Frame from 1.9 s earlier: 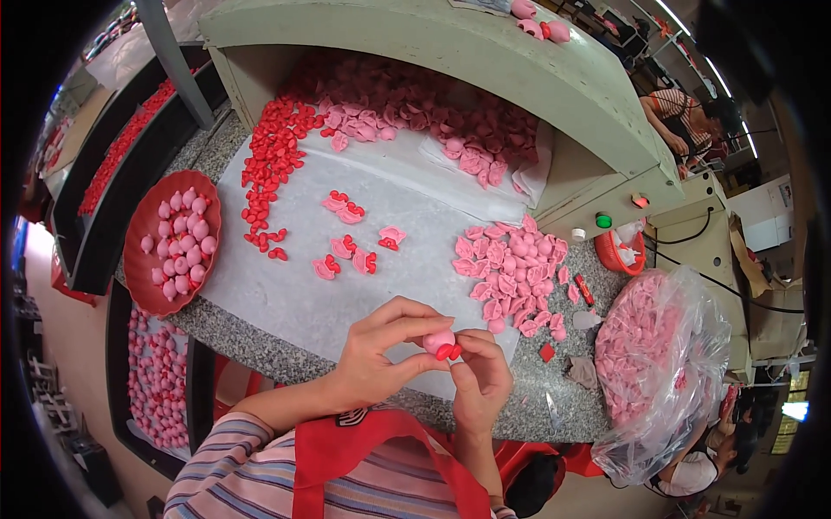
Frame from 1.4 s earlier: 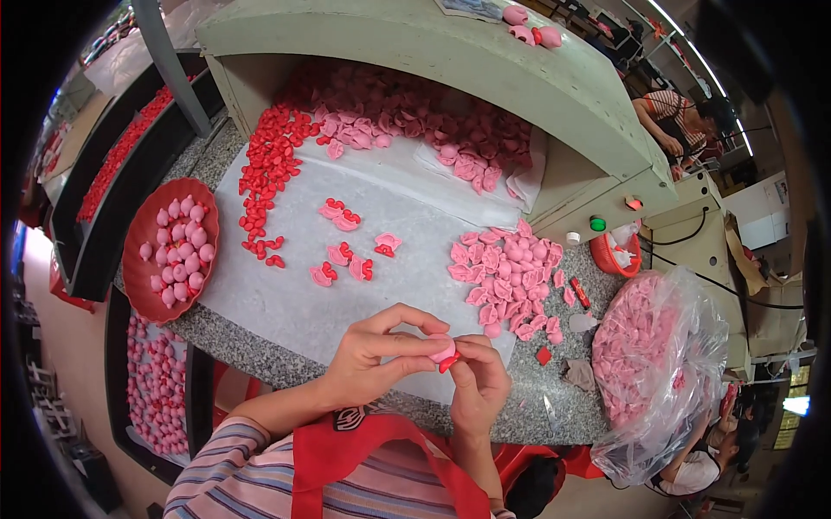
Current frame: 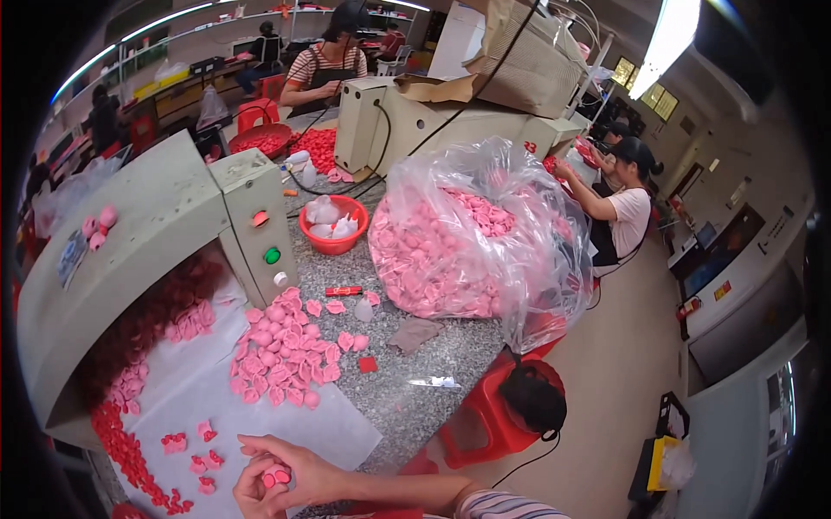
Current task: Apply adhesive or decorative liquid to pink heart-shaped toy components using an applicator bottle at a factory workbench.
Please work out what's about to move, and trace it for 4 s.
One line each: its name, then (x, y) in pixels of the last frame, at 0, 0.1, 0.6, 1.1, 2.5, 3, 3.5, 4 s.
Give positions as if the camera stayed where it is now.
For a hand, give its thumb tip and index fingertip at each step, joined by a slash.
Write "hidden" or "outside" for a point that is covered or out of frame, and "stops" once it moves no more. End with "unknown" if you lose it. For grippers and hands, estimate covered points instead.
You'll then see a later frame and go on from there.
left hand: (276, 477)/(263, 459) (277, 474)/(264, 455) (279, 473)/(265, 456) (275, 479)/(264, 455) (266, 483)/(264, 455) (269, 486)/(264, 456) (273, 494)/(261, 467) (291, 488)/(259, 464)
right hand: (271, 504)/(244, 433) (273, 501)/(248, 427) (274, 505)/(249, 424) (275, 505)/(247, 426) (287, 483)/(284, 466) (283, 480)/(281, 466) (282, 487)/(275, 474) outside/(257, 452)

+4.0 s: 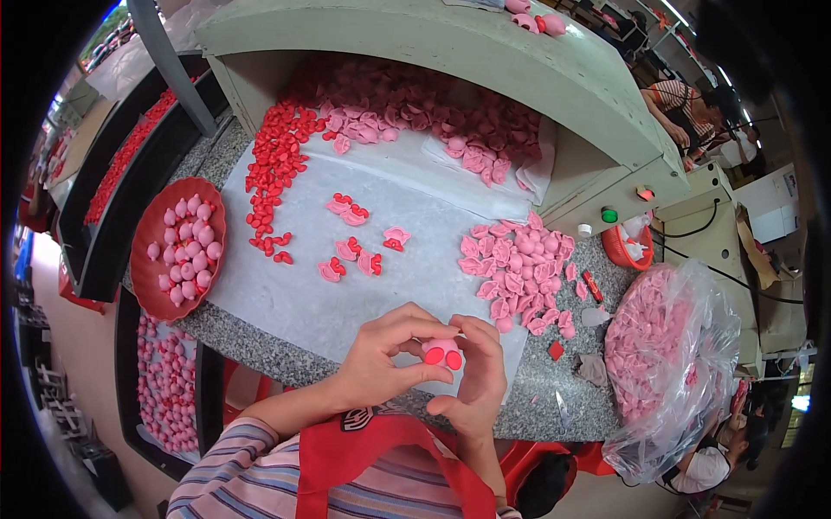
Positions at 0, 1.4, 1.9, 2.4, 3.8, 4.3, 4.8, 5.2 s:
assembled pink toy with red feet: (440, 352) (428, 337) (423, 338) (415, 334) hidden (165, 255) stops
left hand: (444, 377)/(451, 334) (422, 348)/(430, 316) (421, 356)/(426, 331) (421, 346)/(419, 315) (191, 259)/(188, 250) (308, 207)/(308, 188) (341, 189)/(326, 184) (340, 200)/(331, 194)
right hand: (421, 407)/(464, 325) (435, 352)/(442, 323) (441, 347)/(438, 319) (439, 333)/(426, 311) (423, 340)/(414, 326) outside outside outside

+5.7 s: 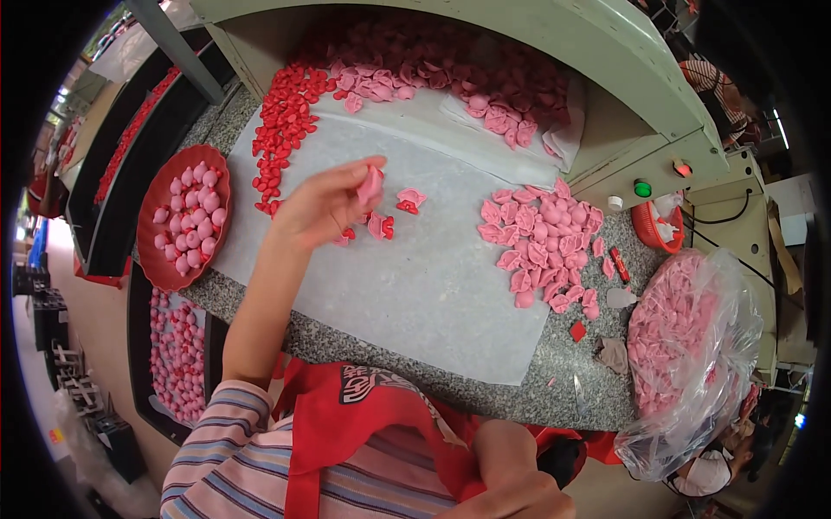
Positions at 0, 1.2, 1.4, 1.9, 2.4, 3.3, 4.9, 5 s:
pink half shell with red feet: (370, 186) (468, 323) (483, 304) (454, 290) (448, 293) (450, 295) (457, 303) (457, 303)
translucent applicator bottle: (621, 298) (621, 298) (621, 298) (580, 313) (486, 391) (482, 384) (489, 384) (490, 384)
left hand: (361, 170)/(378, 165) (441, 291)/(465, 293) (451, 273)/(477, 274) (435, 270)/(465, 264) (427, 274)/(460, 266) (428, 283)/(463, 269) (433, 288)/(465, 276) (433, 288)/(465, 276)
right hand: outside (540, 318)/(570, 292) (609, 301)/(627, 304) (569, 320)/(577, 307) (474, 393)/(501, 364) (470, 376)/(492, 353) (474, 373)/(500, 355) (475, 372)/(500, 354)

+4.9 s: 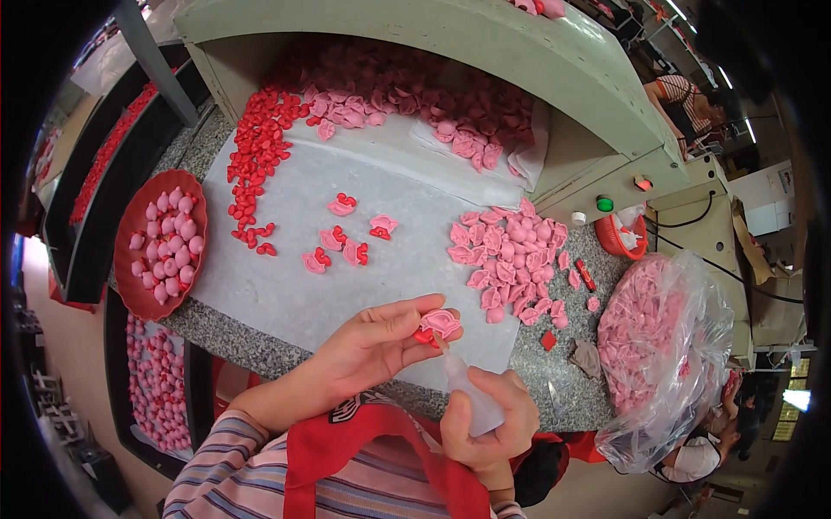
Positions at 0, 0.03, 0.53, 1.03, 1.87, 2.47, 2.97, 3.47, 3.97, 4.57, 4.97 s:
pink half shell with red feet: (436, 326) (437, 326) (434, 326) (433, 326) (428, 324) (424, 322) (424, 321) (423, 320) stops
translucent applicator bottle: (473, 397) (473, 397) (476, 395) (480, 396) (485, 392) (490, 392) (492, 392) (491, 393) (483, 395) (479, 397) (471, 406)
right hand: (457, 387)/(479, 370) (457, 387)/(480, 369) (459, 385)/(481, 367) (466, 390)/(484, 368) (472, 386)/(488, 367) (476, 385)/(493, 366) (478, 385)/(497, 366) (476, 387)/(495, 368) (471, 388)/(488, 369) (466, 392)/(484, 373) (461, 401)/(475, 380)

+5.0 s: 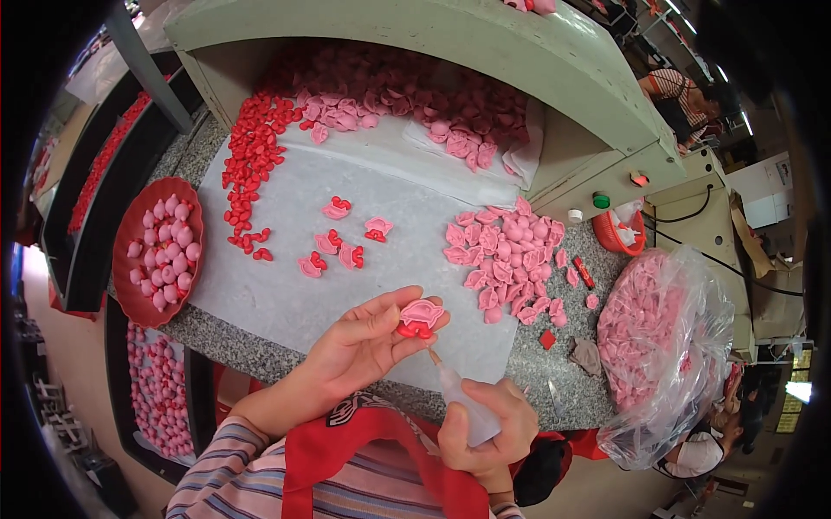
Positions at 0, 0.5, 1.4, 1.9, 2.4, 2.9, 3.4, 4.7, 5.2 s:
translucent applicator bottle: (469, 409) (465, 406) (470, 411) (465, 408) (465, 408) (468, 413) hidden (562, 319) (586, 305)

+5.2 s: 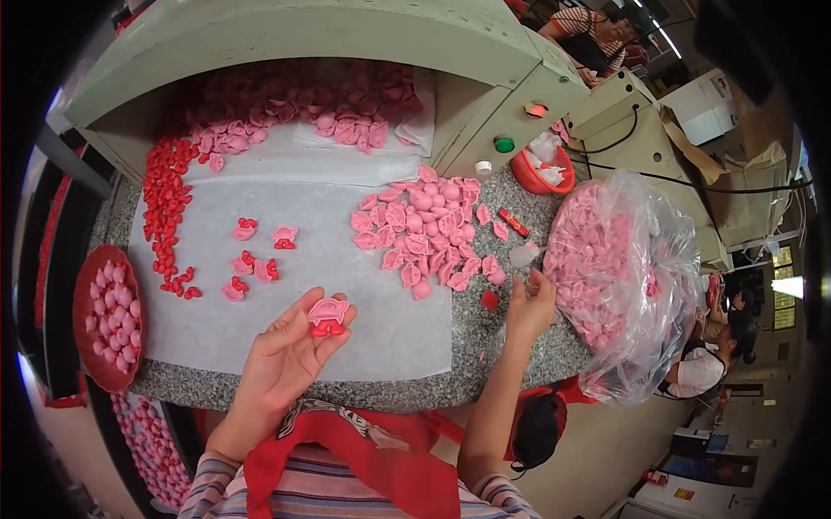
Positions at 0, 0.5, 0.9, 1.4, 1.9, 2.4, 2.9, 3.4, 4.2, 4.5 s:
pink half shell with red feet: (319, 318) (318, 319) (328, 316) (352, 328) (350, 333) (354, 337) (344, 334) (323, 336) (356, 343) (357, 347)
plain pink half shell: (421, 288) (417, 303) (401, 311) (368, 336) (337, 343) (342, 347) (344, 342) (340, 342) (345, 354) (346, 358)
right hand: (520, 280)/(530, 274) (415, 308)/(429, 295) (411, 317)/(413, 296) (392, 350)/(390, 313) (359, 357)/(369, 328) (361, 358)/(370, 335) (356, 357)/(364, 338) (342, 355)/(350, 336) (370, 356)/(372, 347) (367, 362)/(374, 355)

